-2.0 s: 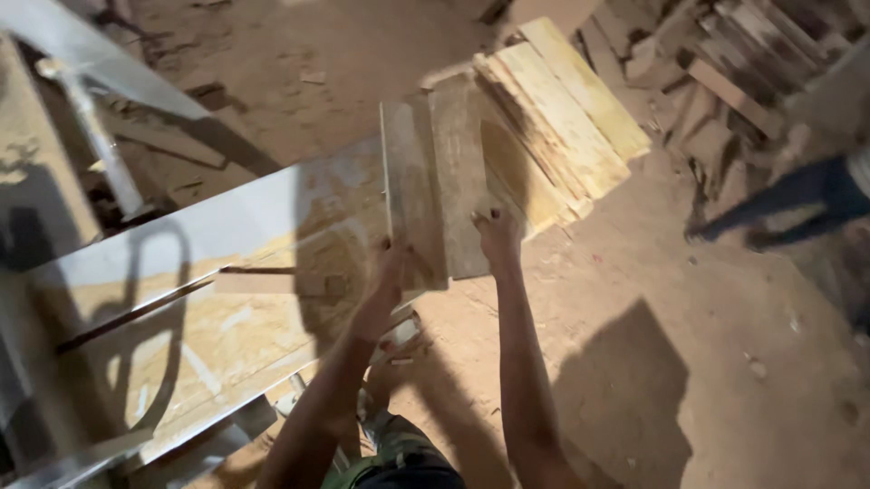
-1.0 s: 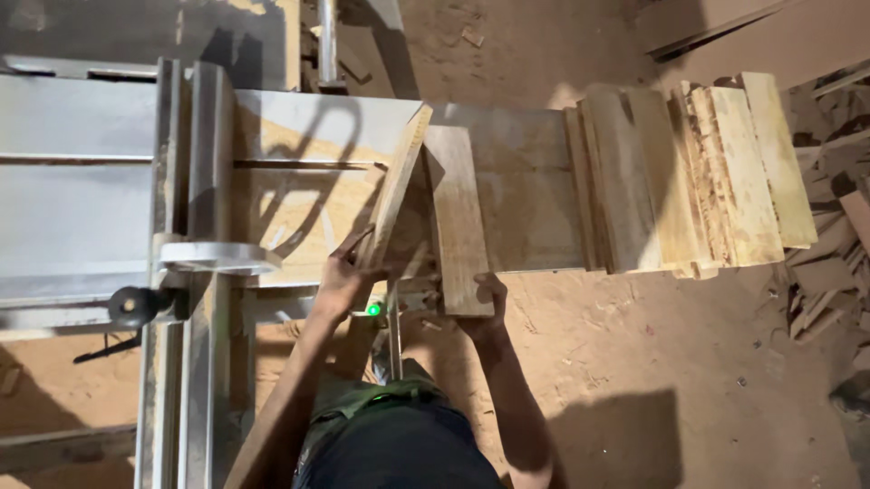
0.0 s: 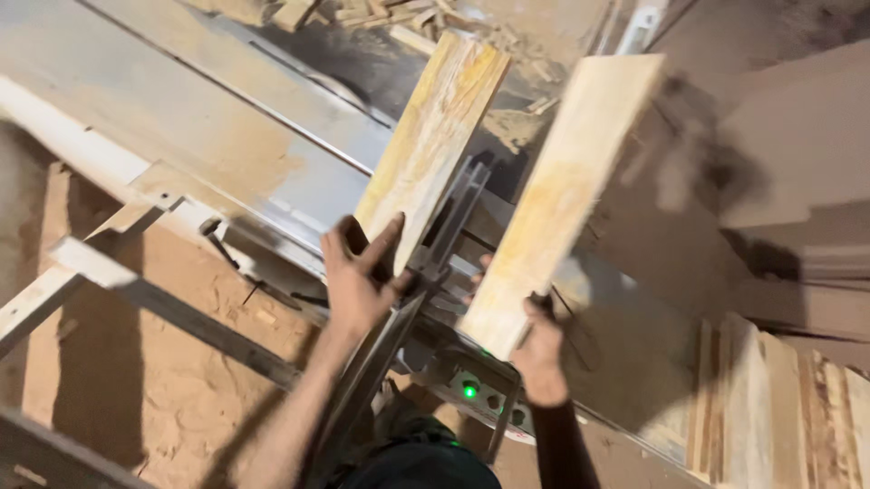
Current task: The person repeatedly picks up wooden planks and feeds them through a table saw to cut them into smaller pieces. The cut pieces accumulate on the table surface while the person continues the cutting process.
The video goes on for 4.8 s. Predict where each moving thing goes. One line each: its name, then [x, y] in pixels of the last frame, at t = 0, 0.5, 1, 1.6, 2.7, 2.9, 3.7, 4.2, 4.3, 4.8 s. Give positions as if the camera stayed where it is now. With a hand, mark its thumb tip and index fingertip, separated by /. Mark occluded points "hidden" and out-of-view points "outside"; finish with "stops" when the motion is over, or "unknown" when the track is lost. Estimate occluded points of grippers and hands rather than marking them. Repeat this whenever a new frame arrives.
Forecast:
yellowish wooden plank: [427, 149] [375, 189] [391, 204] [373, 202] [389, 150] stops
pale wooden plank: [564, 204] [627, 177] [563, 165] [502, 143] [397, 154] [394, 162] [390, 182] [381, 181] [439, 93] [415, 133]
left hand: [407, 280]/[396, 223] [366, 258]/[361, 229] [348, 280]/[364, 255] [351, 274]/[364, 246] [364, 225]/[354, 200] [355, 224]/[351, 194] [351, 223]/[348, 204] [330, 195]/[347, 178] [314, 161]/[319, 140] [321, 209]/[345, 206]
right hand: [527, 306]/[493, 258] [562, 266]/[575, 222] [541, 245]/[523, 202] [487, 215]/[475, 178] [435, 138]/[456, 91] [429, 172]/[420, 131] [454, 105]/[448, 95] [383, 171]/[386, 133] [406, 119]/[413, 81] [452, 79]/[435, 73]

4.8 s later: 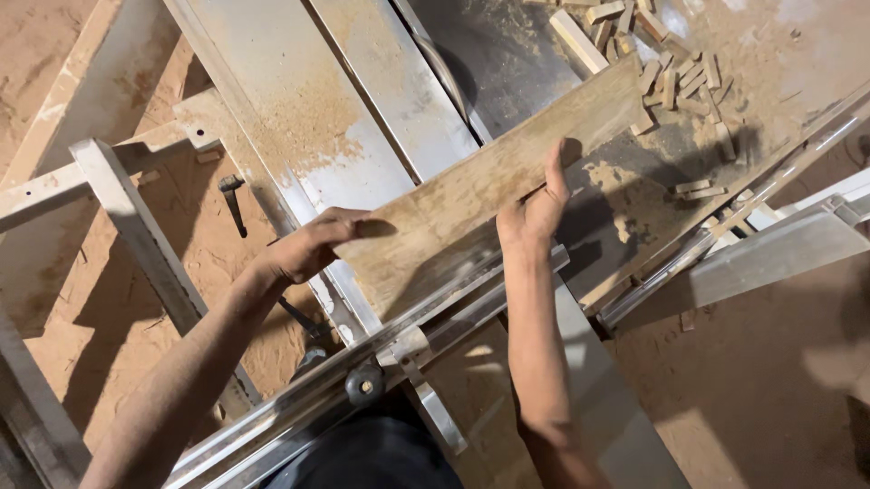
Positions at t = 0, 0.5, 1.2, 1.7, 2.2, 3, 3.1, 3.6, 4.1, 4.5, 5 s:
pale wooden plank: [492, 187] [555, 133] [421, 217] [426, 246] [458, 219] [481, 231] [478, 234] [472, 229] [473, 230] [474, 236] [478, 235]
left hand: [348, 227]/[379, 223] [355, 196]/[379, 213] [396, 218]/[405, 197] [356, 171]/[387, 163] [388, 242]/[395, 230] [383, 269]/[396, 249] [384, 269]/[394, 251] [367, 281]/[383, 246] [377, 281]/[391, 249] [378, 278]/[393, 253] [389, 271]/[402, 252]
right hand: [564, 150]/[548, 129] [552, 154]/[560, 126] [451, 245]/[490, 200] [487, 180]/[459, 172] [555, 177]/[586, 157] [566, 176]/[565, 174] [566, 176]/[565, 176] [554, 179]/[558, 175] [550, 183]/[556, 180] [561, 193]/[562, 189] [565, 196]/[567, 194]

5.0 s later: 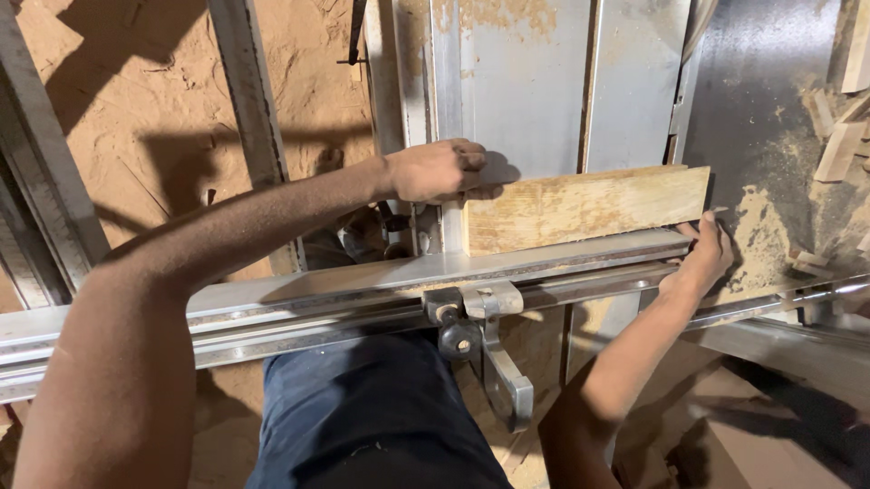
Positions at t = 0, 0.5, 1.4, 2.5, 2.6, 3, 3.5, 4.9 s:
pale wooden plank: [587, 209] [588, 213] [575, 198] [572, 201] [568, 199] [545, 183] [548, 178] [541, 177]
curved metal flip stop: [506, 378] [506, 378] [506, 378] [499, 289] [511, 326] [454, 359] [448, 309] [448, 309]
left hand: [472, 199]/[496, 186] [472, 195]/[491, 188] [559, 175]/[574, 167] [576, 172]/[586, 180] [580, 163]/[594, 171] [560, 166]/[583, 151] [509, 176]/[517, 160] [488, 166]/[500, 154]
right hand: [710, 217]/[705, 212] [700, 220]/[698, 214] [512, 403]/[493, 383] [500, 382]/[537, 338] [482, 401]/[495, 390] [469, 342]/[480, 324] [521, 196]/[556, 179] [604, 149]/[595, 127]

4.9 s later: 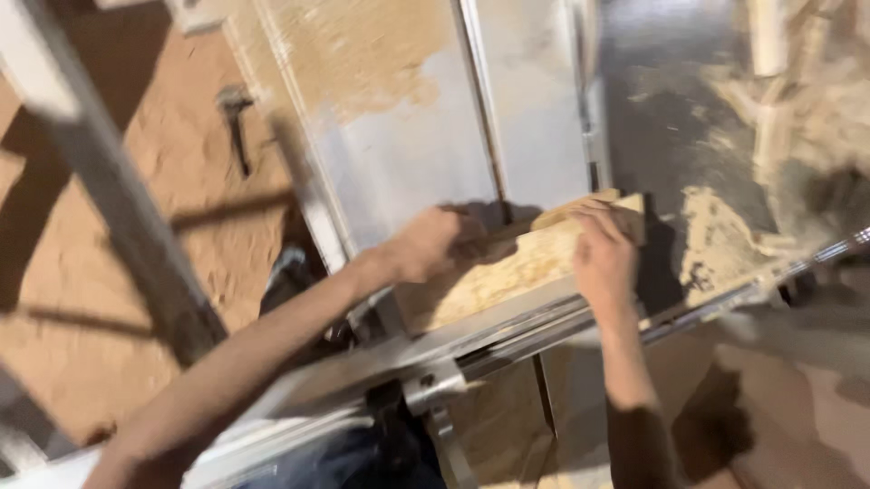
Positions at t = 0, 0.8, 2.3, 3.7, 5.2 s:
yellowish wooden plank: [537, 224] hidden [501, 215] [529, 195] hidden
pale wooden plank: [523, 268] [510, 245] [510, 248] [527, 224] [516, 222]
sliding saw table with metal fence: [503, 326] [503, 326] [503, 326] [501, 288] [499, 297]
left hand: [465, 263]/[476, 246] [406, 250]/[409, 229] [504, 240]/[522, 197] [499, 262]/[502, 211] [487, 240]/[489, 192]
right hand: [586, 228]/[574, 207] [588, 226]/[571, 205] [562, 219]/[559, 200] [526, 260]/[539, 228] [520, 235]/[520, 237]

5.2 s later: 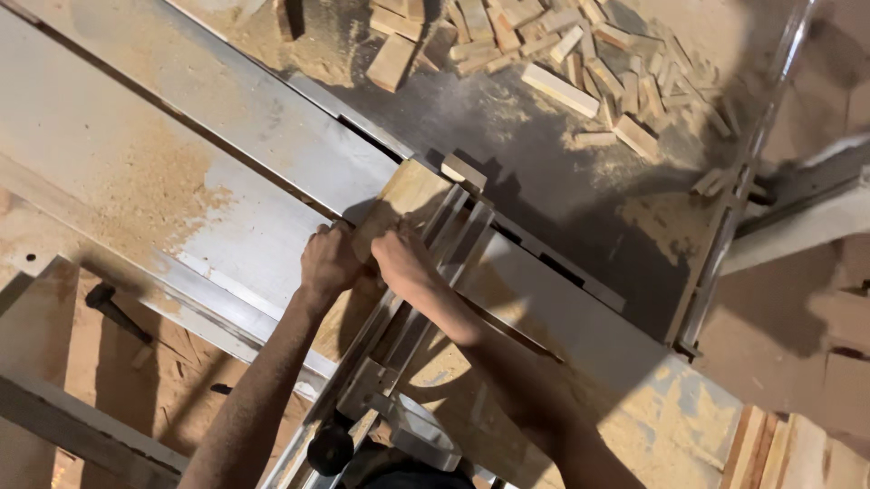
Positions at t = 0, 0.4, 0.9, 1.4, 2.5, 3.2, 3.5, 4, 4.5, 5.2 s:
yellowish wooden plank: hidden hidden hidden [356, 231] [231, 205] [432, 153] [428, 152] [344, 147] [295, 135] [294, 141]
pale wooden plank: [381, 244] [380, 246] [377, 249] [362, 269] [285, 198] [452, 181] [447, 173] [372, 150] [322, 130] [320, 138]
curved metal flip stop: [419, 432] [419, 432] [419, 432] [419, 432] [419, 432] [367, 467] [292, 366] stops
sliding saw table with metal fence: [394, 306] [395, 301] [395, 299] [383, 307] [368, 328] stops
left hand: [369, 271]/[347, 238] [367, 262]/[349, 232] [371, 271]/[345, 231] [371, 260]/[348, 252] [222, 206]/[219, 201] [330, 442]/[327, 423] [219, 233]/[242, 250] [315, 174]/[354, 192] [273, 166]/[335, 181] [283, 173]/[337, 189]
right hand: [388, 251]/[390, 252] [390, 249]/[388, 249] [394, 264]/[392, 254] [381, 281]/[390, 257] [315, 264]/[305, 230] [430, 194]/[435, 180] [417, 193]/[425, 178] [338, 281]/[372, 222] [345, 316]/[349, 293] [427, 255]/[414, 219]

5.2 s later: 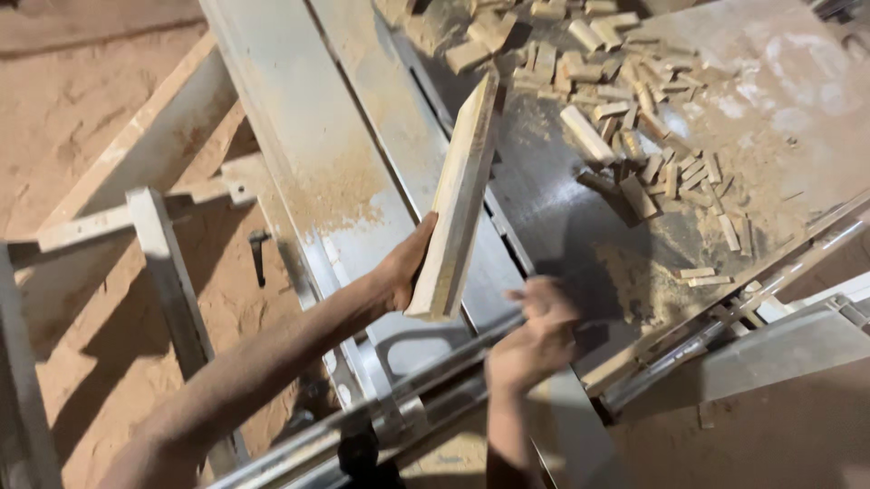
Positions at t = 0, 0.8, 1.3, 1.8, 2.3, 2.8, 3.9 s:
yellowish wooden plank: [449, 197] [481, 208] [497, 228] [493, 277] [493, 288] hidden hidden
pale wooden plank: [469, 201] [494, 225] [508, 255] [499, 301] [493, 319] [481, 325] [487, 304]
sliding saw table with metal fence: [455, 367] [455, 367] [455, 367] [455, 367] [455, 367] [455, 367] [490, 323]
left hand: [430, 218]/[464, 245] [454, 236]/[442, 267] [481, 260]/[468, 281] [466, 309]/[456, 307] [447, 324]/[441, 314] [476, 314]/[459, 302] [485, 290]/[481, 294]
right hand: [555, 332]/[547, 297] [660, 291]/[663, 287] [608, 270]/[595, 261] [565, 265]/[574, 252] [567, 262]/[584, 280] [551, 262]/[565, 273] [562, 262]/[568, 281]

